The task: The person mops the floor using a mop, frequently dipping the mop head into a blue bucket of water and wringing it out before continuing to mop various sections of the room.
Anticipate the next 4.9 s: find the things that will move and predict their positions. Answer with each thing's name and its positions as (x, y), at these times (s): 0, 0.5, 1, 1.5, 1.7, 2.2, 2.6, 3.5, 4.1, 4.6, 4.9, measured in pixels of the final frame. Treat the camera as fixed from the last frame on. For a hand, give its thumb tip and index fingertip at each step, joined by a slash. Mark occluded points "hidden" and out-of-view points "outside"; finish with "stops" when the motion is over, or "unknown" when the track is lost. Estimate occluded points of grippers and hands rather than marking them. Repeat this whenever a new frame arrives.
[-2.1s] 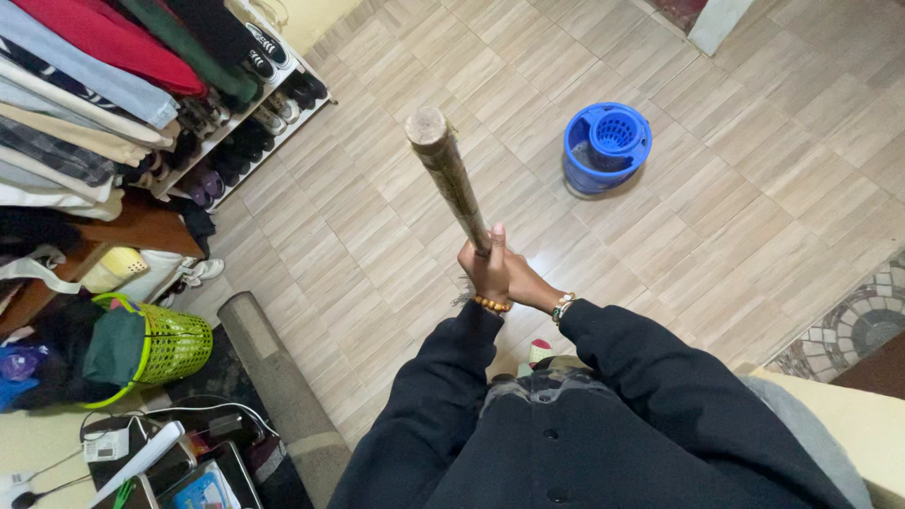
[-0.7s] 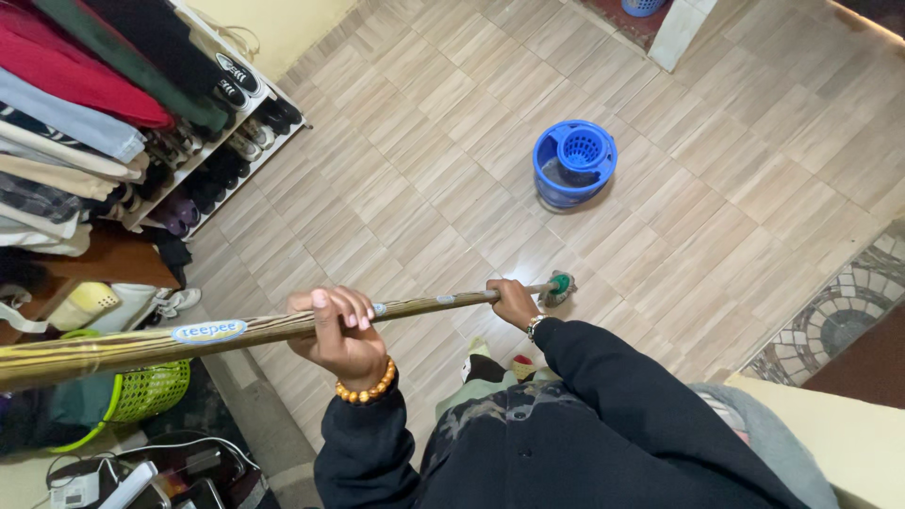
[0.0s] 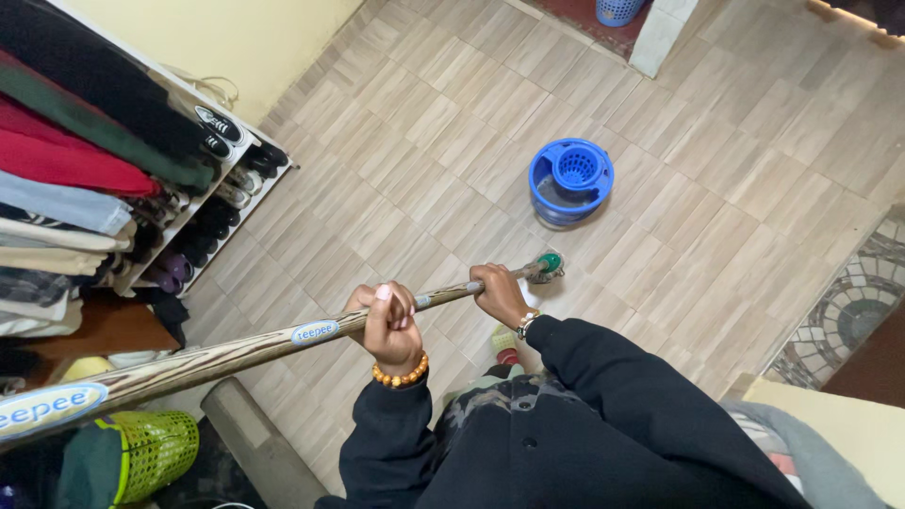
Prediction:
mop with wooden handle: (424, 300) (398, 229) (396, 169) (410, 148) (412, 140) (422, 129) (428, 131) (449, 134) (450, 140) (449, 142) (437, 145)
left hand: (382, 289)/(380, 315) (316, 212)/(317, 240) (289, 154)/(290, 177) (326, 118)/(327, 141) (338, 104)/(338, 127) (350, 84)/(349, 100) (381, 76)/(380, 88) (478, 112)/(464, 129) (478, 119)/(466, 135) (473, 124)/(460, 137) (463, 123)/(450, 135)
right hand: (481, 285)/(478, 287) (453, 225)/(451, 223) (443, 174)/(444, 170) (457, 159)/(456, 154) (457, 154)/(458, 151) (473, 153)/(469, 148) (476, 158)/(467, 148) (471, 136)/(474, 132) (468, 136)/(474, 140) (463, 141)/(470, 144) (455, 146)/(466, 146)

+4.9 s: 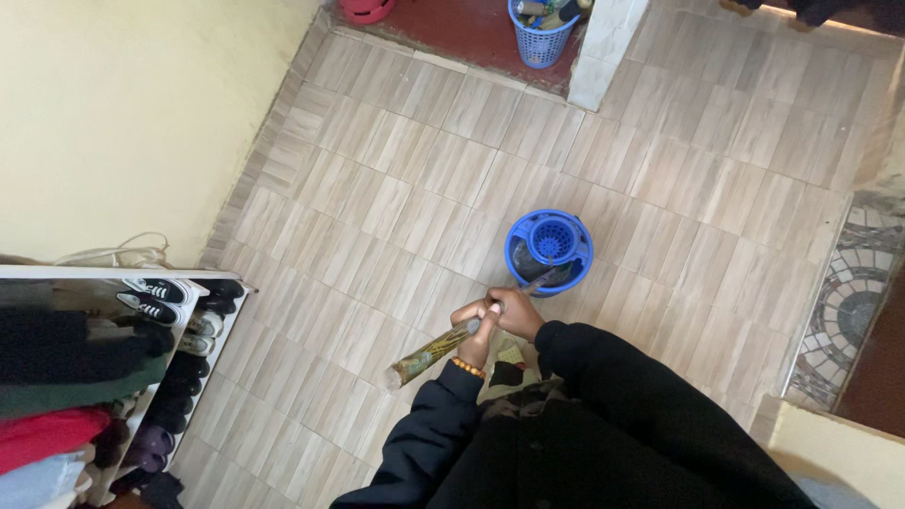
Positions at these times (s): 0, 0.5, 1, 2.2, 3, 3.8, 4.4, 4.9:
mop with wooden handle: (467, 328) (460, 331) (463, 336) (457, 338) (444, 354) (446, 342) (451, 340) (444, 345)
left hand: (496, 308)/(485, 327) (469, 321)/(457, 344) (461, 334)/(454, 361) (468, 331)/(469, 351) (485, 336)/(477, 352) (460, 329)/(458, 352) (426, 349)/(426, 376) (362, 371)/(374, 400)
right hand: (481, 313)/(492, 308) (496, 311)/(493, 307) (502, 313)/(494, 307) (511, 308)/(508, 303) (501, 318)/(498, 314) (488, 303)/(493, 302) (492, 305)/(494, 296) (493, 312)/(488, 302)

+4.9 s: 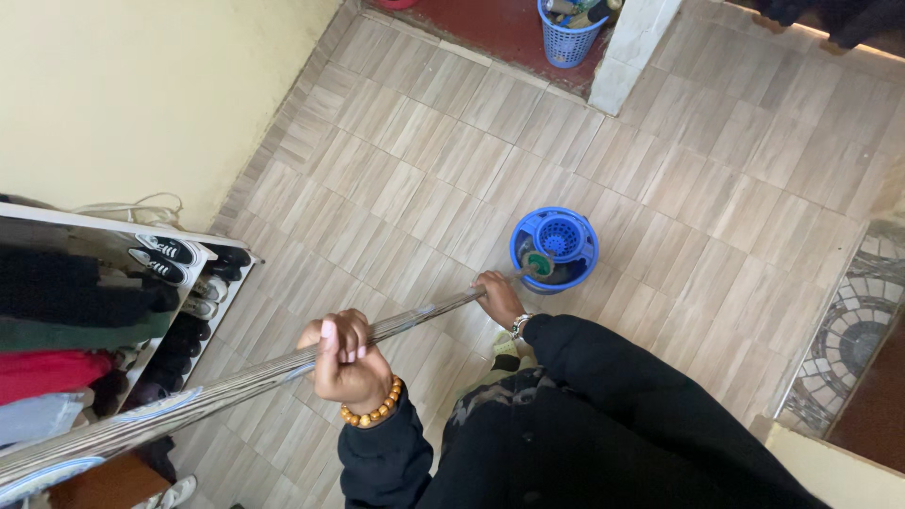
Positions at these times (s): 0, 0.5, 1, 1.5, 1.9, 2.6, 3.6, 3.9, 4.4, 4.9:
mop with wooden handle: (417, 317) (415, 323) (419, 319) (430, 306) (432, 314) (421, 301) (429, 291) (431, 290) (432, 272) (430, 271)
left hand: (325, 327)/(336, 355) (259, 357)/(279, 383) (216, 397)/(244, 418) (292, 371)/(307, 388) (335, 372)/(342, 373) (314, 341)/(331, 346) (324, 342)/(356, 346) (344, 339)/(361, 342) (405, 256)/(404, 286) (421, 260)/(410, 284)
right hand: (473, 293)/(469, 284) (466, 291)/(475, 296) (467, 276)/(479, 286) (478, 258)/(491, 266) (496, 276)/(496, 273) (478, 287)/(470, 277) (493, 268)/(485, 254) (491, 267)/(485, 258) (494, 260)/(494, 251) (477, 265)/(465, 257)

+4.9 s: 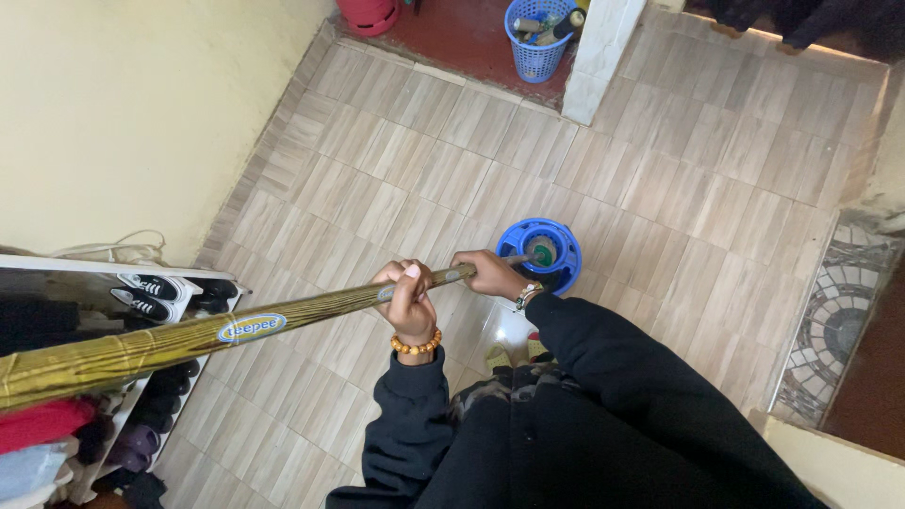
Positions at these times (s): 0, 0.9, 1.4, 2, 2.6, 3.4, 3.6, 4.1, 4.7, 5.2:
left hand: (412, 269)/(402, 294) (412, 257)/(410, 284) (414, 257)/(414, 280) (409, 267)/(409, 294) (432, 277)/(424, 300) (442, 280)/(427, 299) (431, 262)/(425, 285) (394, 268)/(395, 299) (415, 281)/(400, 303) (418, 275)/(395, 293)
right hand: (468, 276)/(456, 269) (456, 283)/(452, 269) (452, 267)/(467, 272) (446, 269)/(467, 272) (453, 265)/(470, 275) (457, 257)/(472, 271) (456, 255)/(469, 269) (452, 261)/(464, 273) (459, 258)/(469, 270) (460, 252)/(470, 266)

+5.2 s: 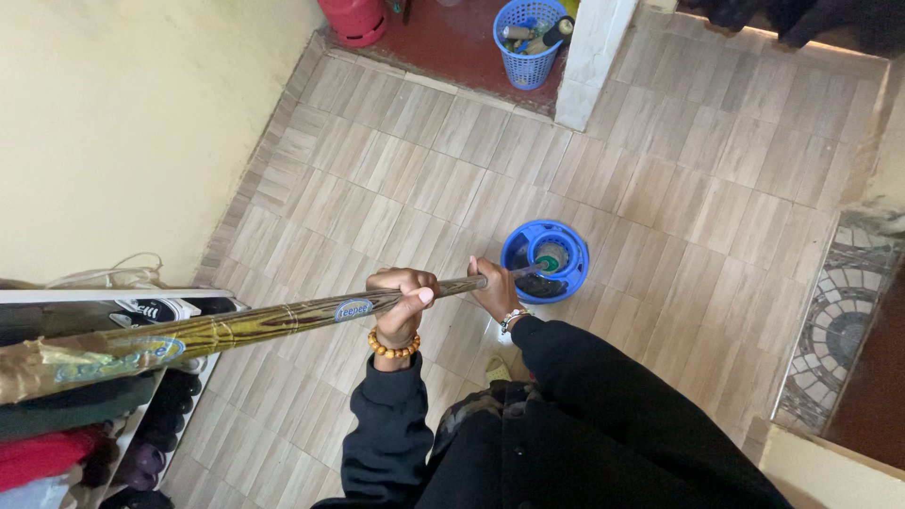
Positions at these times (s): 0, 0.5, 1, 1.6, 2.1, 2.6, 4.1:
mop with wooden handle: (421, 293) (420, 286) (419, 282) (427, 294) (430, 294) (433, 295) (444, 328)
left hand: (427, 291)/(404, 308) (407, 291)/(386, 304) (389, 277)/(380, 279) (409, 286)/(398, 313) (430, 297)/(408, 316) (448, 305)/(416, 312) (368, 367)/(370, 388)
right hand: (469, 261)/(479, 274) (464, 281)/(476, 280) (472, 276)/(479, 276) (476, 276)/(476, 275) (478, 263)/(482, 276) (483, 261)/(490, 276) (487, 297)/(487, 297)

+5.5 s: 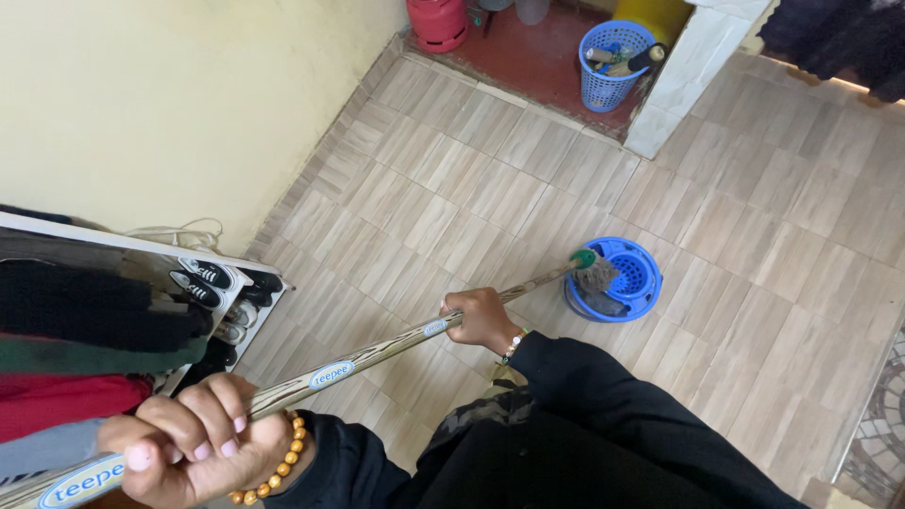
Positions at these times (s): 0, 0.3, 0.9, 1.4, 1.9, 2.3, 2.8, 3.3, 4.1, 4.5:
mop with wooden handle: (410, 338) (396, 334) (383, 332) (373, 330) (347, 313) (398, 277) (428, 250) (440, 253) (456, 224) (453, 197)
left hand: (133, 455)/(161, 454) (129, 450)/(160, 448) (113, 467)/(142, 464) (169, 459)/(186, 456) (337, 306)/(336, 317) (415, 273)/(405, 267) (436, 288)/(415, 267) (466, 270)/(437, 251) (465, 237)/(461, 224) (452, 192)/(447, 186)
right hand: (451, 320)/(447, 315) (439, 320)/(434, 313) (429, 316)/(425, 309) (417, 298)/(421, 297) (382, 295)/(385, 286) (397, 292)/(390, 268) (393, 234)/(399, 236) (398, 221)/(407, 203) (455, 162)/(469, 195) (465, 166)/(490, 189)

